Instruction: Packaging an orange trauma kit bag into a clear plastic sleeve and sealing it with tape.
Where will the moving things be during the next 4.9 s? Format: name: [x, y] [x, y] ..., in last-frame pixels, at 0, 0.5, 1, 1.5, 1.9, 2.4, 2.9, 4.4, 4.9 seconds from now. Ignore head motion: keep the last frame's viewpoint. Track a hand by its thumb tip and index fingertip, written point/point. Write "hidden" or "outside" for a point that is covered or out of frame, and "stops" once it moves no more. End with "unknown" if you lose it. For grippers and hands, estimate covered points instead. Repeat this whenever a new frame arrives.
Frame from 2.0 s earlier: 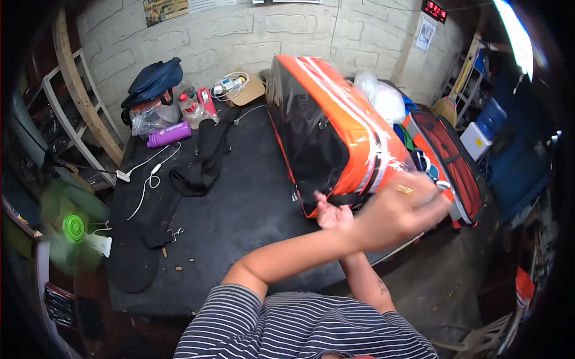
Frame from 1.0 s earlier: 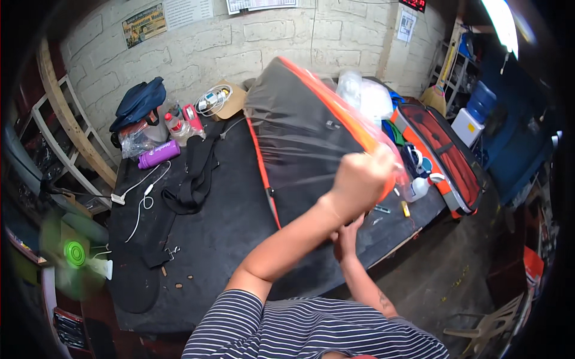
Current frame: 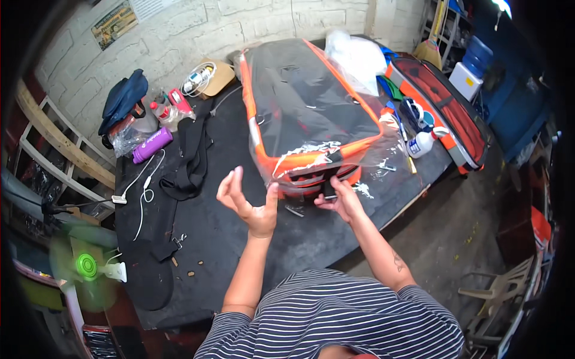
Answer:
orange and black trauma kit bag: [307, 115] [299, 121] [298, 122] [305, 119] [313, 118] [320, 122] [307, 124] [304, 129] [304, 129]
clear plastic sleeve: [310, 121] [302, 132] [294, 137] [308, 129] [319, 125] [324, 128] [315, 133] [312, 139] [312, 139]
left hand: [278, 185]/[243, 172] [259, 195]/[253, 189] [221, 222]/[215, 217] [309, 206]/[256, 173] [324, 177]/[269, 170] [312, 194]/[259, 167] [322, 191]/[267, 161] [359, 205]/[356, 192] [370, 208]/[375, 200]
right hand: [333, 178]/[329, 183] [328, 183]/[334, 173] [332, 188]/[341, 183] [368, 155]/[367, 139] [375, 139]/[364, 133] [375, 156]/[365, 149] [386, 146]/[375, 142] [367, 206]/[369, 202] [383, 132]/[385, 125]

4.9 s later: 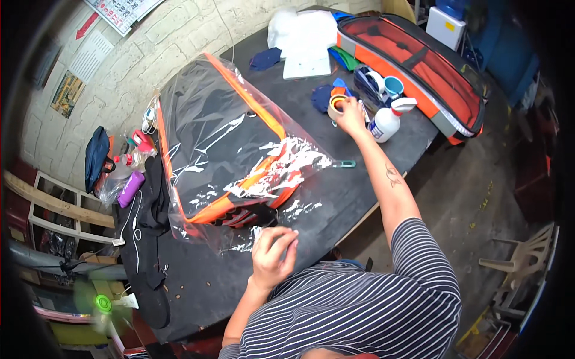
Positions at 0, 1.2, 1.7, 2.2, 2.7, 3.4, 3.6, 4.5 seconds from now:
clear plastic sleeve: [235, 151] [235, 151] [235, 151] [235, 151] [239, 165] [221, 168] stops
roll of clear packing tape: [340, 108] [292, 255] [297, 248] [301, 245] [301, 240] [292, 239] [291, 240] [298, 245]
orange and blue tape dispenser: [340, 97] [292, 265] [297, 259] [288, 263] [287, 259] [287, 260] [295, 250] [278, 251]
small green thread snips: [342, 163] [342, 163] [342, 163] [342, 163] [345, 167] [348, 171] [361, 194] [323, 229]
left hand: [292, 241]/[293, 234] [287, 267]/[288, 244] [305, 257]/[300, 238] [301, 246]/[302, 240] [297, 246]/[303, 228] [299, 252]/[288, 233] [296, 253]/[286, 231] [293, 256]/[292, 235]
right hand: [339, 118]/[340, 108] [314, 248]/[309, 240] [314, 225]/[319, 227] [330, 206]/[334, 203] [338, 167]/[341, 167] [353, 180]/[355, 169] [364, 200]/[363, 193] [316, 256]/[314, 226]

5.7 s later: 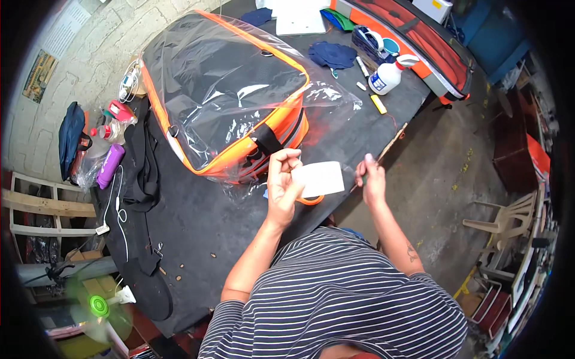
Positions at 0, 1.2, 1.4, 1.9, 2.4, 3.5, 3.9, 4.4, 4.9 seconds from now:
roll of clear packing tape: [319, 179] [321, 189] [331, 173] [332, 166] [336, 163] [328, 175] [333, 177] [328, 172] [332, 180]
orange and blue tape dispenser: [304, 197] [278, 191] stops
small green thread snips: [363, 174] [442, 111] [405, 131] [400, 161] [403, 171] [376, 162] [377, 165] [376, 162] [375, 175]
left hand: [305, 178]/[294, 150] [323, 181]/[318, 186] [320, 176]/[323, 178] [325, 179]/[328, 172] [330, 182]/[328, 175] [332, 201]/[333, 182] [330, 203]/[337, 187] [328, 195]/[332, 179] [328, 203]/[339, 190]
right hand: [366, 157]/[360, 170] [427, 106]/[418, 116] [394, 125]/[396, 140] [389, 168]/[397, 171] [395, 171]/[407, 165] [356, 168]/[351, 154] [356, 169]/[355, 162] [358, 167]/[357, 161] [353, 180]/[366, 176]

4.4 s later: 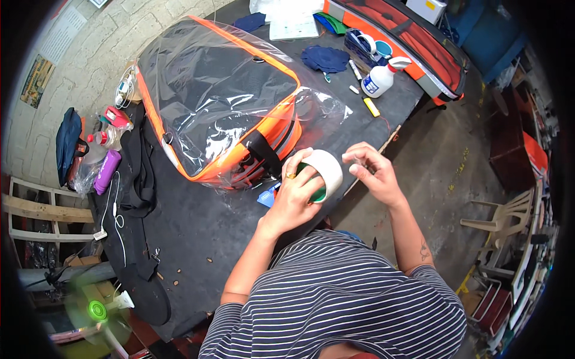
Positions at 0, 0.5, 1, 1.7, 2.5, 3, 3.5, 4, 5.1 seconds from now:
roll of clear packing tape: [320, 176] [323, 184] [312, 192] [308, 190] [310, 184] [312, 181] [317, 184] [312, 179] [315, 189]
small green thread snips: [367, 165] [366, 177] [353, 200] [362, 188] [361, 191] [367, 190] [373, 195] [365, 177] [358, 190]
left hand: [320, 199]/[324, 183] [321, 207]/[331, 194] [317, 218]/[323, 206] [328, 215]/[319, 206] [328, 208]/[320, 205] [331, 208]/[323, 202] [334, 212]/[325, 208] [331, 202]/[322, 196] [325, 210]/[316, 200]
right hand: [350, 170]/[349, 165] [345, 184]/[357, 180] [336, 197]/[345, 201] [336, 189]/[353, 182] [341, 185]/[347, 189] [340, 180]/[354, 185] [346, 181]/[357, 188] [341, 181]/[351, 169] [346, 187]/[346, 182]

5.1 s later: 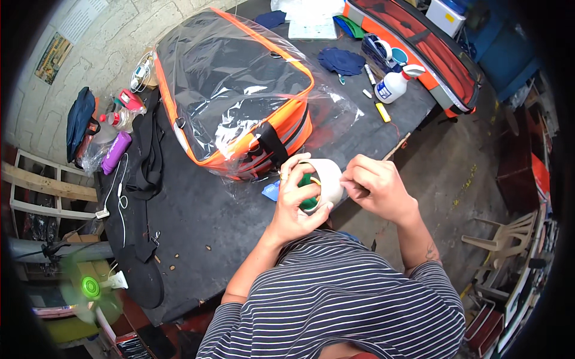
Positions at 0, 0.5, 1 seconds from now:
roll of clear packing tape: [320, 185] [327, 184] [317, 171]
small green thread snips: [362, 189] [378, 179] [370, 180]
left hand: [328, 207]/[320, 195] [329, 210]/[333, 193] [328, 200]/[321, 193]
right hand: [350, 186]/[351, 180] [364, 160]/[366, 156] [345, 183]/[350, 172]

